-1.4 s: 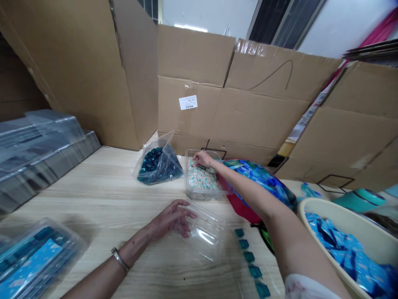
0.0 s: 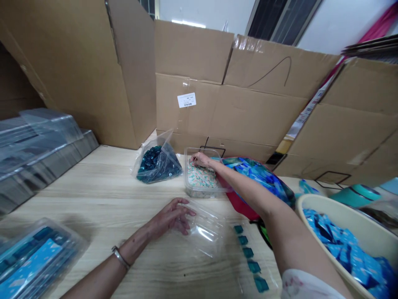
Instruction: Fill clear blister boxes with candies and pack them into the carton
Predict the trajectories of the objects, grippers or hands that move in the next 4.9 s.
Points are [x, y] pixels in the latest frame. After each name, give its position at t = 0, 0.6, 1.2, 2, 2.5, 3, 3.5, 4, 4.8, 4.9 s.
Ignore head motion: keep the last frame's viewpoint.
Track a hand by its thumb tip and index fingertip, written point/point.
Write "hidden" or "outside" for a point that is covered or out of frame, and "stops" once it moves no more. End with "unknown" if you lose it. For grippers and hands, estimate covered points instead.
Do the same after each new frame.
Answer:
right hand: [193, 164]/[191, 163] [199, 172]/[196, 168] [202, 171]/[194, 171] unknown

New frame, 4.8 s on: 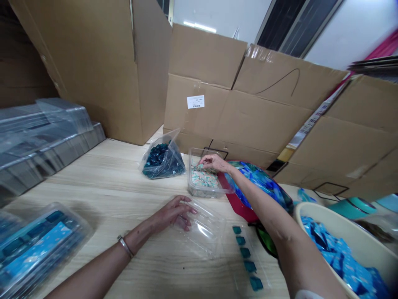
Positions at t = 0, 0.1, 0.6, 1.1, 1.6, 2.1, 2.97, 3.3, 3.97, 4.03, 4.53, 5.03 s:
clear blister tray: [200, 228] [199, 228] [196, 226] [204, 235] [198, 258] [196, 270] [194, 261] [221, 272] [222, 281] [224, 288] [223, 297] outside
small white and green packet: [201, 166] [202, 165] [203, 170] [194, 229] [183, 278] [178, 277] [168, 277] [195, 278] [196, 282] [196, 287] [198, 297] outside
blue pen-shaped candy tube: hidden hidden hidden hidden hidden hidden hidden hidden [234, 230] [231, 246] [225, 263] [229, 269]
left hand: [191, 208]/[190, 201] [191, 208]/[191, 201] [190, 206]/[190, 202] [190, 216]/[192, 216] [173, 254]/[176, 238] [174, 261]/[178, 249] [173, 252]/[177, 245] [201, 248]/[202, 243] [203, 253]/[203, 250] [205, 256]/[206, 252] [206, 272]/[208, 263] [213, 279]/[214, 269]
right hand: [202, 169]/[201, 165] [202, 168]/[201, 165] [204, 174]/[203, 167] [196, 241]/[196, 225] [188, 275]/[186, 273] [182, 295]/[177, 298] [269, 195]/[264, 188] unknown

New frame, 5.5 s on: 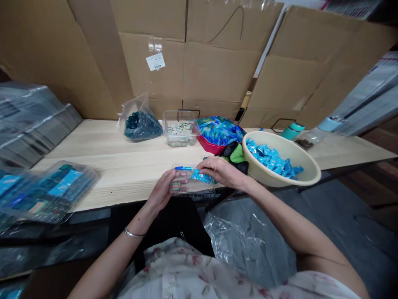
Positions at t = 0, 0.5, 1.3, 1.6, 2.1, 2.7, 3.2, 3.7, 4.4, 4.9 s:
clear blister tray: [192, 182] [168, 184] [159, 191] [154, 187] [154, 182] [151, 181] [147, 179] [134, 184] [47, 189] [57, 187]
clear insert with five teal candies: [210, 168] [209, 166] [191, 165] [163, 168] [153, 178] [152, 179] [149, 172] [137, 176] [45, 182] [53, 181]
small white and green packet: [176, 186] [152, 191] [145, 200] [143, 197] hidden hidden hidden [124, 202] [36, 207] [46, 204]
blue pen-shaped candy tube: [188, 169] [165, 170] [155, 176] [144, 177] [142, 171] [138, 172] [130, 173] [122, 173] hidden hidden
light blue patterned sachet: [201, 176] [175, 185] [166, 191] [162, 185] [159, 176] [159, 174] [156, 175] [144, 182] [59, 185] [68, 180]
stack of filled blister boxes: [59, 191] [59, 191] [59, 191] [59, 191] [59, 191] [59, 191] [59, 191] [59, 191] [59, 191] [68, 193]
left hand: [178, 171]/[182, 171] [152, 177]/[157, 175] [140, 186]/[145, 183] [136, 184]/[141, 181] [137, 181]/[139, 178] [134, 179]/[139, 176] [138, 178]/[142, 177] [110, 191]/[114, 183] [3, 201]/[20, 220] unknown
right hand: [201, 171]/[197, 171] [203, 174]/[208, 160] [204, 161]/[204, 158] [177, 163]/[176, 163] [168, 172]/[170, 166] [161, 183]/[164, 180] [149, 183]/[150, 185] [151, 171]/[155, 165] [58, 168]/[78, 166] [60, 164]/[61, 172]

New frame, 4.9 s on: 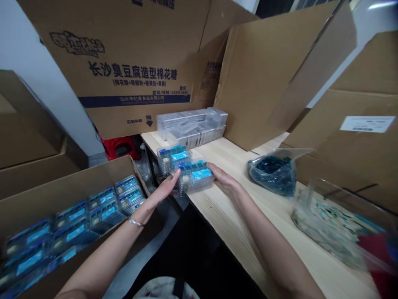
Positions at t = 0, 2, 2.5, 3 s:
clear blister tray: [195, 174] [174, 142] [175, 141] [171, 141]
clear insert with five teal candies: [195, 168] [173, 138] [175, 138] [170, 138]
small white and green packet: [185, 179] [165, 146] stops
light blue patterned sachet: [201, 174] [180, 143] [180, 143] [176, 143]
stack of filled blister boxes: [196, 183] [173, 150] [175, 149] [171, 149]
right hand: [208, 164]/[202, 167] [184, 134]/[182, 130] [183, 129]/[183, 128] [174, 133]/[173, 133]

